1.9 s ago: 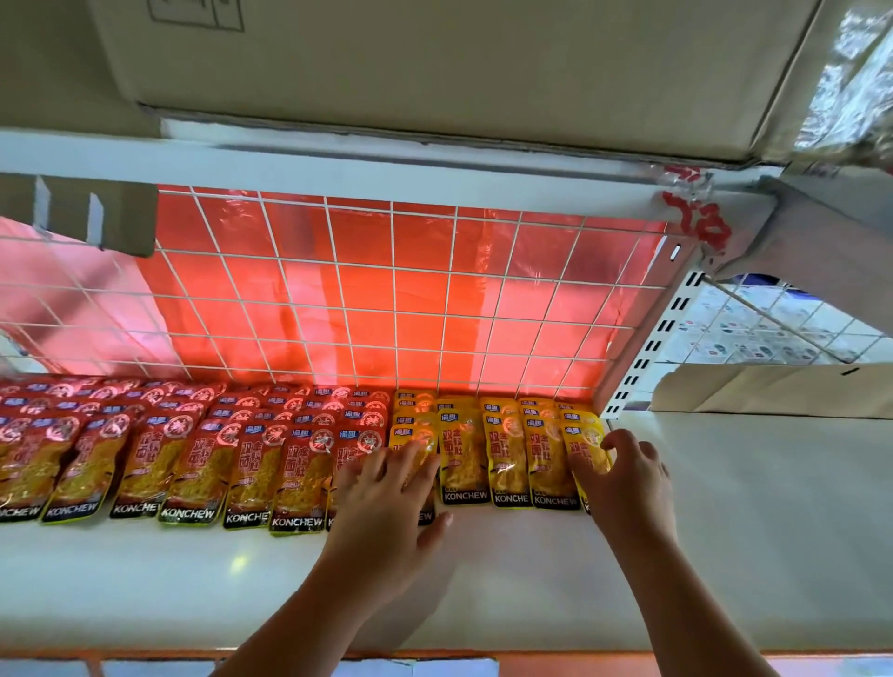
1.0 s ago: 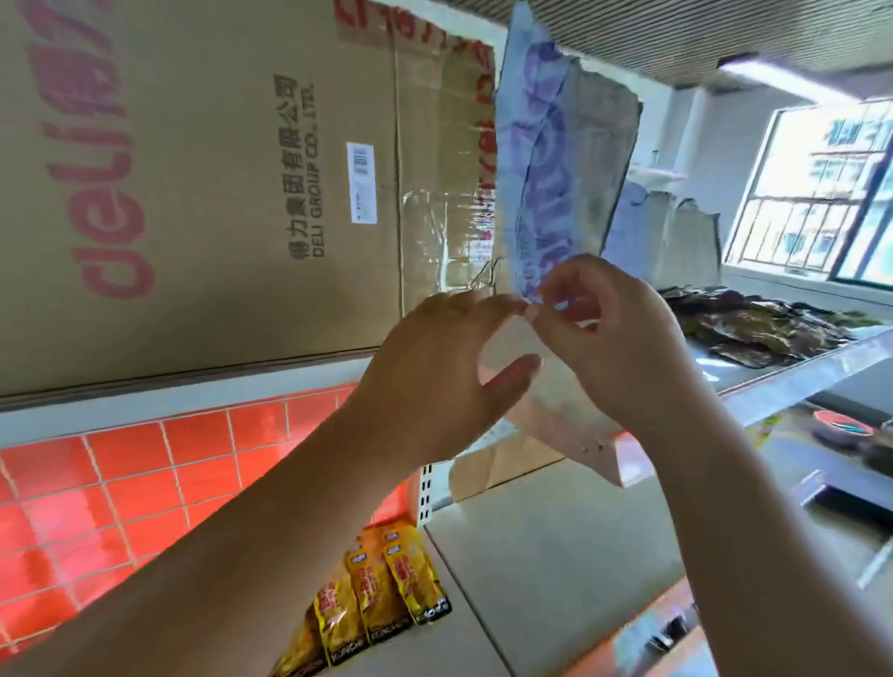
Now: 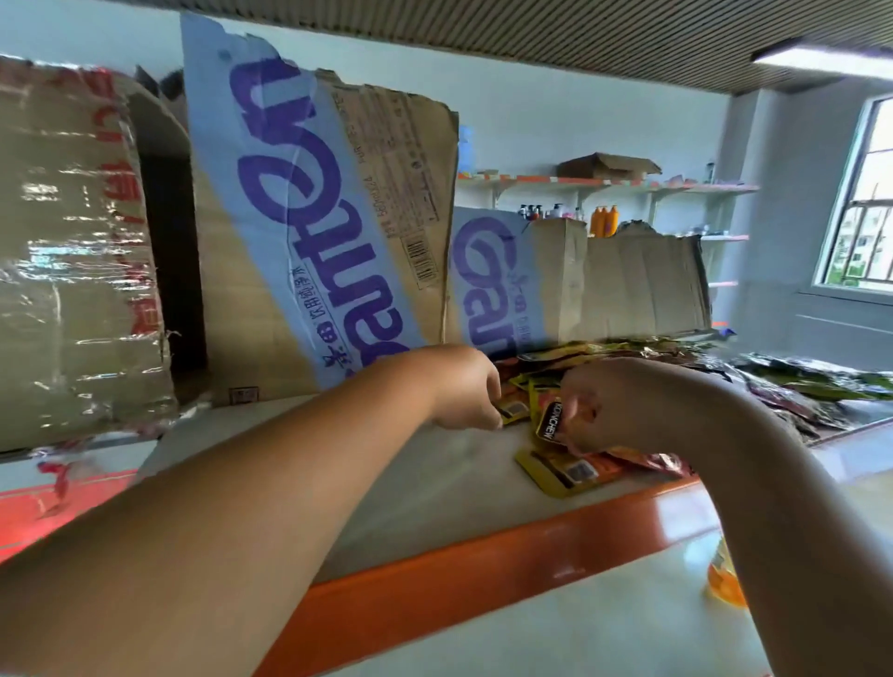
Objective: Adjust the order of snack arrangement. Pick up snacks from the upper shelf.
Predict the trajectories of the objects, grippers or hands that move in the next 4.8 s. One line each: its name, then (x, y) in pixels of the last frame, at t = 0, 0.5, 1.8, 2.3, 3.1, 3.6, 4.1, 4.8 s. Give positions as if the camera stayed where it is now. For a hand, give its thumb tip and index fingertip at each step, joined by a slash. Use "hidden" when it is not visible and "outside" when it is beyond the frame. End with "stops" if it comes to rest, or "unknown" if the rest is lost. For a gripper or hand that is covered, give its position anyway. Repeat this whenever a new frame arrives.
red snack packet: (513, 410) (433, 403) (315, 434) (323, 439) (277, 483) outside hidden outside
red snack packet: (586, 438) (528, 369) (415, 422) (451, 425) (402, 447) outside outside outside
left hand: (509, 417)/(507, 389) (440, 392)/(412, 412) (348, 446)/(326, 416) (340, 454)/(339, 417) (297, 503)/(321, 453) outside unknown
right hand: (563, 443)/(563, 423) (473, 351)/(481, 338) (453, 400)/(418, 432) (414, 437)/(427, 419) (407, 456)/(403, 439) outside outside outside

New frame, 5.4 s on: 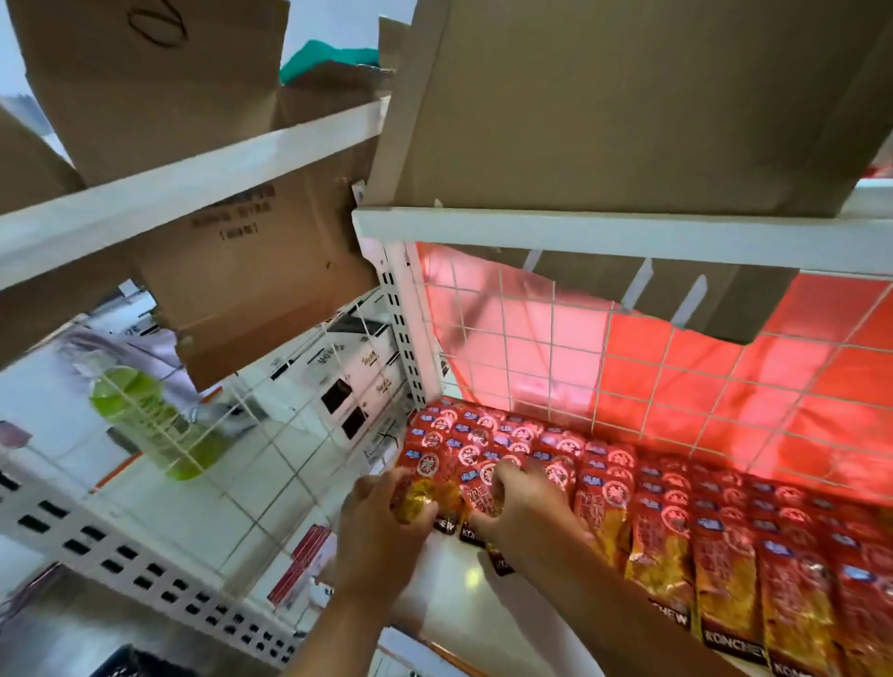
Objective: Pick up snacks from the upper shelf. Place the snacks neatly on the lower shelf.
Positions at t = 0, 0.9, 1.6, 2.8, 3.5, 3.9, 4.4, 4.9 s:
red snack packet: (419, 486) (417, 473) (417, 471) (416, 473) (403, 461) (398, 487) (398, 487) hidden
red snack packet: (481, 500) (438, 481) (435, 484) (443, 498) (443, 498) (443, 498) (443, 498) hidden
left hand: (436, 505)/(409, 471) (430, 492)/(406, 461) (423, 486)/(409, 465) (424, 485)/(407, 461) (418, 478)/(411, 445) (573, 475)/(549, 386) unknown
right hand: (467, 511)/(487, 490) (421, 479)/(460, 468) (425, 479)/(461, 462) (480, 499)/(488, 467) (466, 505)/(477, 474) (578, 515)/(649, 426) unknown

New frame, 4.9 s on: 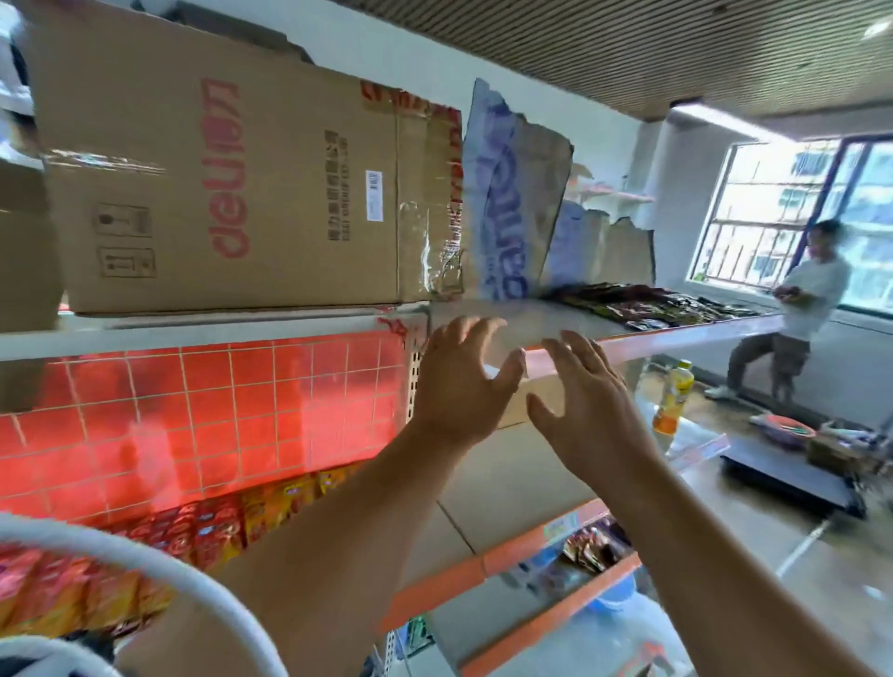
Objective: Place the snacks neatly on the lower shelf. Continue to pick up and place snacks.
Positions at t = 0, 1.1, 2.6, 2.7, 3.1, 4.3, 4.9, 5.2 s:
yellow snack packet: hidden hidden (547, 301) (533, 302) (502, 317) (518, 314) (524, 323) (532, 324)
yellow snack packet: hidden hidden (569, 289) (563, 281) (579, 287) (576, 313) (571, 313) (568, 315)
left hand: (516, 351)/(499, 326) (579, 319)/(571, 309) (541, 308)/(533, 304) (530, 302)/(526, 303) (503, 315)/(491, 319) (533, 318)/(518, 305) (546, 320)/(529, 308) (542, 327)/(527, 315)
right hand: (530, 404)/(545, 349) (591, 306)/(590, 315) (557, 271)/(551, 274) (558, 263)/(552, 265) (567, 267)/(567, 276) (570, 315)/(555, 305) (562, 321)/(551, 311) (556, 327)/(546, 314)

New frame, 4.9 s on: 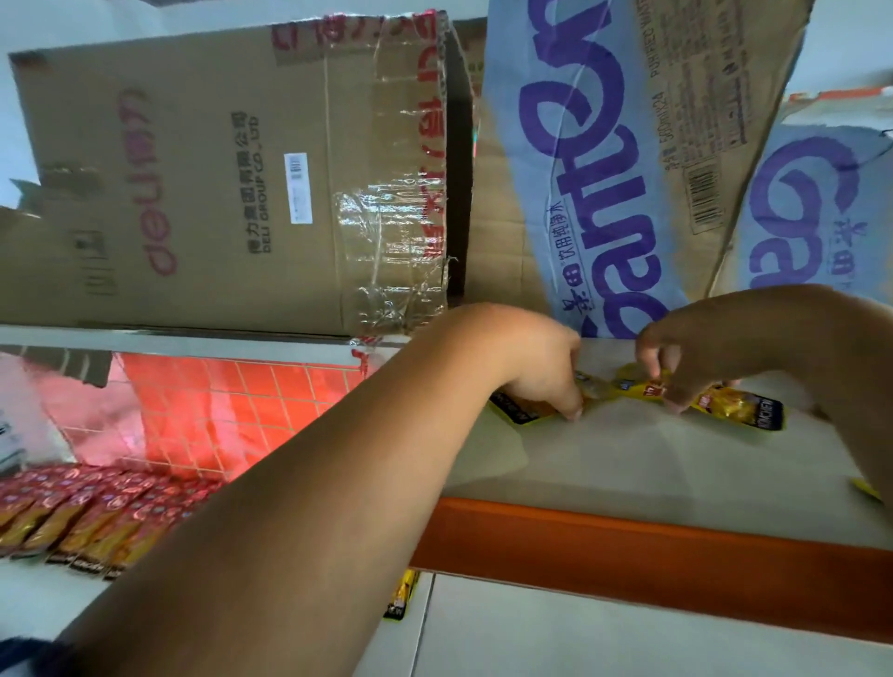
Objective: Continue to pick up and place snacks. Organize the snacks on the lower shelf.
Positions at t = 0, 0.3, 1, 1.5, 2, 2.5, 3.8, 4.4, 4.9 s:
yellow snack packet: (537, 403) (545, 412) (284, 431) (275, 546) (315, 542) (310, 563) (308, 569) (298, 575) (298, 575)
yellow snack packet: (698, 398) (694, 402) (355, 460) (325, 620) (341, 643) (341, 601) (342, 577) (337, 570) (337, 570)
left hand: (587, 407)/(568, 373) (532, 427)/(530, 390) (217, 461)/(216, 439) (223, 561)/(234, 530) (283, 557)/(290, 515) (269, 588)/(284, 549) (265, 588)/(280, 551) (233, 433)/(265, 393) (396, 389)/(437, 359)
right hand: (664, 413)/(647, 384) (640, 422)/(620, 390) (246, 465)/(267, 440) (258, 589)/(274, 584) (282, 607)/(302, 598) (294, 567)/(321, 558) (289, 559)/(313, 554) (235, 415)/(260, 396) (385, 365)/(407, 362)

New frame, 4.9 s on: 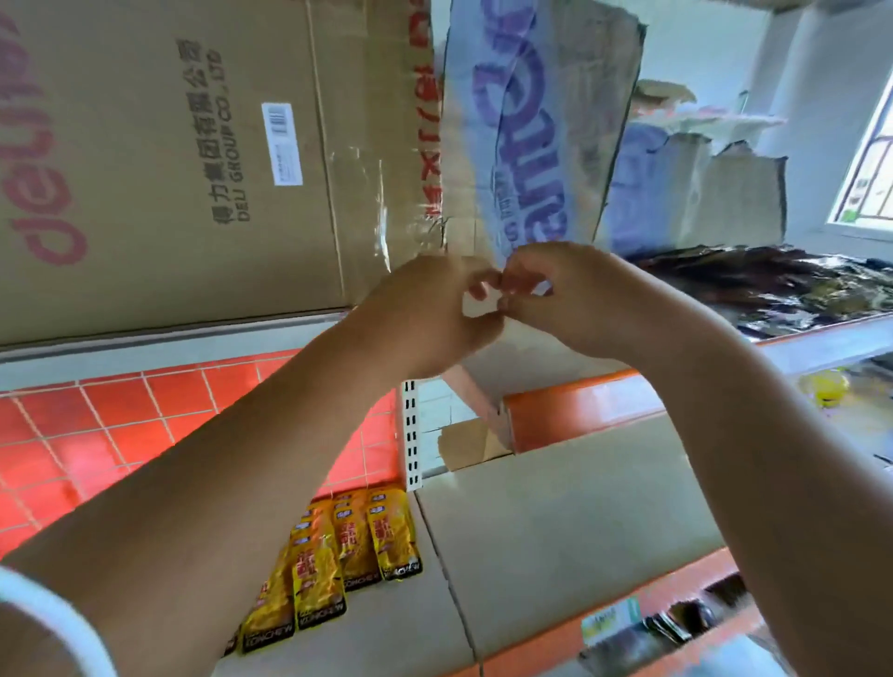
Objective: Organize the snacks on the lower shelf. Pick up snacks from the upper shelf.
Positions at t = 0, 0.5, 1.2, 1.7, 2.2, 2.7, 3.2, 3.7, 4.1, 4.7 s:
red snack packet: hidden (782, 309) (782, 309) (715, 269) (667, 289) (671, 298) (639, 322) (358, 426) outside outside
red snack packet: hidden (785, 287) (730, 266) (721, 261) (728, 274) (728, 281) (739, 298) (526, 374) (95, 554) outside
left hand: (503, 319)/(510, 293) (690, 313)/(668, 307) (689, 310)/(649, 312) (658, 296)/(656, 288) (644, 321)/(613, 301) (659, 318)/(625, 301) (609, 349)/(581, 326) (378, 425)/(348, 393) outside outside
right hand: (490, 300)/(502, 296) (704, 287)/(701, 286) (663, 270)/(650, 271) (649, 256)/(635, 255) (673, 304)/(648, 285) (660, 300)/(646, 287) (661, 313)/(648, 301) (468, 377)/(473, 356) (127, 513)/(158, 475) outside

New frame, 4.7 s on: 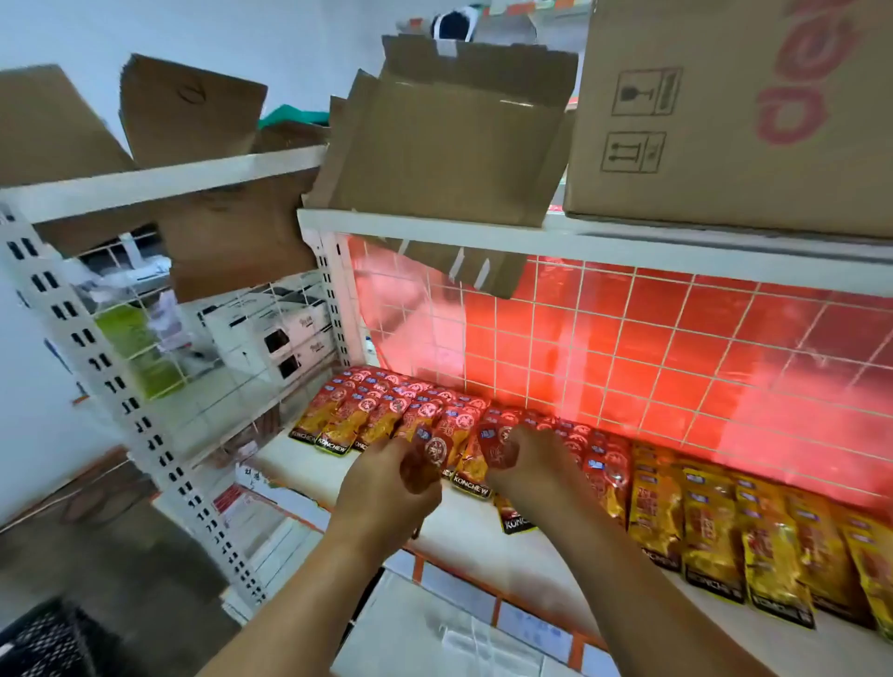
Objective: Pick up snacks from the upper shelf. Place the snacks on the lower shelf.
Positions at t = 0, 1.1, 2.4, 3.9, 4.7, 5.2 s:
red snack packet: (426, 465) (377, 412) (366, 415) (346, 412) hidden hidden
red snack packet: (505, 475) (400, 445) (392, 427) (376, 407) hidden hidden
left hand: (438, 482)/(422, 475) (388, 435)/(380, 414) (378, 436)/(379, 415) (495, 362)/(503, 323) outside unknown
right hand: (489, 474)/(511, 466) (406, 448)/(423, 441) (392, 426)/(422, 419) (516, 346)/(526, 322) unknown

